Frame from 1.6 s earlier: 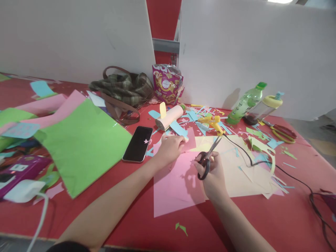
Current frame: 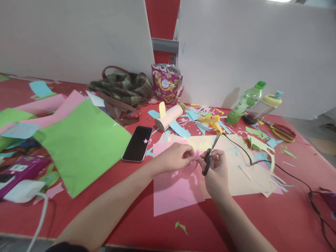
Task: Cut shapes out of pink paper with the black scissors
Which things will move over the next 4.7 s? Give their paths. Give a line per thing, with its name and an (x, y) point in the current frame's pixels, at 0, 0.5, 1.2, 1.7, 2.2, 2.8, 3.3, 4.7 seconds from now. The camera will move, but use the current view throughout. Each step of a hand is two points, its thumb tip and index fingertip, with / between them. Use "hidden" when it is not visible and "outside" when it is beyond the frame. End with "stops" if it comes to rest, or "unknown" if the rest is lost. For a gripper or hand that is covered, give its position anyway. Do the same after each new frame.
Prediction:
black-handled scissors: (210, 154) (209, 154) (207, 155) (202, 157) (199, 158) (194, 161) stops
pink paper strip: (193, 168) (192, 172) (191, 179) (187, 180) (186, 180) (182, 145) (181, 146) (185, 152)
left hand: (196, 157)/(192, 162) (195, 160)/(194, 164) (195, 162)/(195, 163) (191, 157)/(188, 167) (188, 162)/(188, 169) (183, 135)/(183, 140) (186, 137)/(186, 143) (190, 142)/(192, 149)
right hand: (200, 159)/(212, 158) (200, 159)/(212, 157) (199, 161)/(210, 157) (196, 163)/(206, 159) (194, 165)/(202, 160) (193, 165)/(197, 167) (195, 164)/(194, 169) (194, 164)/(197, 167)

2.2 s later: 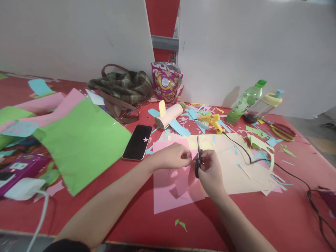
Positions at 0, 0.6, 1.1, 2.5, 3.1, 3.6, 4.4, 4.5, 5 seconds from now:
black-handled scissors: (198, 157) (193, 160) (193, 160) (194, 159) (194, 159) (208, 156) (214, 154) stops
pink paper strip: (185, 178) (181, 144) (181, 145) (185, 150) (183, 147) (160, 149) stops
small pink paper piece: hidden hidden hidden hidden hidden (193, 156) (199, 154) stops
left hand: (188, 161)/(188, 168) (183, 133)/(183, 138) (186, 135)/(186, 142) (190, 140)/(191, 147) (188, 138)/(187, 145) (191, 159)/(192, 166) (199, 158)/(194, 167) (198, 159)/(193, 167) (194, 154)/(193, 164)
right hand: (194, 164)/(202, 158) (193, 164)/(197, 166) (195, 163)/(194, 167) (194, 162)/(197, 165) (191, 161)/(199, 164) (197, 161)/(208, 158) (202, 159)/(214, 157) stops

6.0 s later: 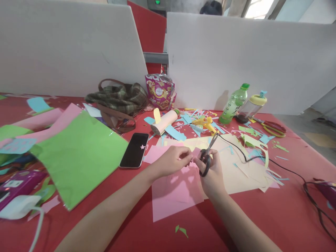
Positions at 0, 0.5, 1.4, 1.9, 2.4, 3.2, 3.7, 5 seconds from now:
black-handled scissors: (207, 155) (200, 164) (200, 169) (199, 170) (198, 171) (198, 172) (196, 172) (195, 173)
small pink paper piece: (195, 154) (188, 145) (194, 153) (194, 154) (193, 155) (193, 157) (190, 158) (188, 159)
left hand: (193, 156)/(190, 165) (186, 147)/(184, 156) (191, 155)/(187, 164) (190, 156)/(185, 164) (190, 157)/(186, 165) (190, 157)/(187, 166) (188, 158)/(184, 167) (188, 161)/(182, 169)
right hand: (197, 159)/(207, 157) (203, 172)/(201, 166) (206, 178)/(202, 174) (206, 181)/(201, 175) (207, 181)/(200, 177) (206, 182)/(200, 178) (205, 183)/(200, 180) (203, 184)/(200, 180)

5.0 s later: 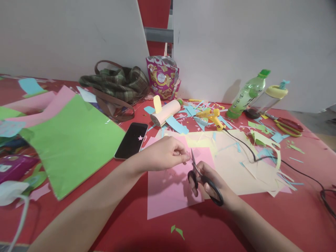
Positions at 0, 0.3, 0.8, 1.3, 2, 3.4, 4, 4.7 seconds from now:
black-handled scissors: (197, 172) (197, 172) (197, 172) (198, 171) (202, 171) (204, 168) stops
small pink paper piece: (190, 155) (190, 155) (190, 155) (192, 156) (197, 156) (202, 157) (202, 157) (200, 152)
left hand: (189, 158)/(183, 167) (189, 158)/(183, 166) (190, 159)/(185, 167) (192, 159)/(188, 167) (197, 156)/(187, 165) (201, 156)/(199, 172) (202, 155)/(198, 171) (199, 154)/(190, 166)
right hand: (207, 187)/(202, 181) (207, 187)/(202, 181) (206, 185)/(203, 181) (208, 184)/(202, 180) (211, 182)/(204, 177) (208, 177)/(204, 175) (205, 177)/(206, 175) (205, 178)/(205, 173)

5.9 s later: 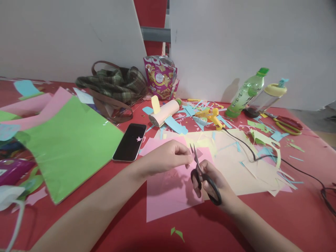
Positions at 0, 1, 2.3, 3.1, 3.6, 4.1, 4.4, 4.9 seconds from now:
black-handled scissors: (200, 172) (208, 166) (201, 171) (199, 172) (198, 173) stops
small pink paper piece: (193, 159) (195, 183) (189, 145) (192, 154) (191, 155) stops
left hand: (192, 160)/(186, 169) (193, 179)/(183, 180) (190, 146)/(185, 155) (194, 155)/(186, 165) (191, 156)/(183, 166) (188, 156)/(177, 165) (190, 155)/(185, 166) (190, 158)/(183, 167)
right hand: (204, 183)/(204, 178) (197, 179)/(210, 169) (206, 189)/(204, 176) (209, 192)/(201, 179) (209, 191)/(201, 180) (206, 188)/(201, 181) stops

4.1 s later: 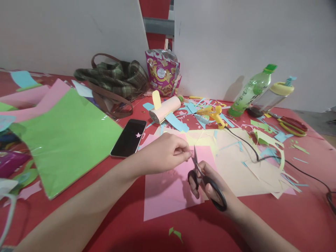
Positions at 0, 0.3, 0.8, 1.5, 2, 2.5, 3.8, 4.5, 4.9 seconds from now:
black-handled scissors: (199, 172) (199, 172) (199, 172) (198, 173) (198, 173) (199, 172) (203, 171) (206, 170) (206, 170)
small pink paper piece: (192, 153) (191, 152) (192, 153) (191, 153) (192, 154) (192, 155) (199, 156) (204, 156) (204, 156)
left hand: (189, 154)/(178, 162) (192, 153)/(186, 164) (192, 155)/(184, 165) (192, 156)/(185, 165) (192, 156)/(185, 166) (192, 157)/(185, 166) (200, 156)/(198, 168) (204, 155)/(202, 171) (203, 154)/(201, 171)
right hand: (209, 188)/(202, 180) (207, 187)/(203, 180) (208, 188)/(203, 181) (207, 191)/(202, 182) (207, 190)/(203, 181) (207, 187)/(203, 181) (212, 184)/(205, 179) (211, 179)/(205, 175) (209, 178)/(205, 175)

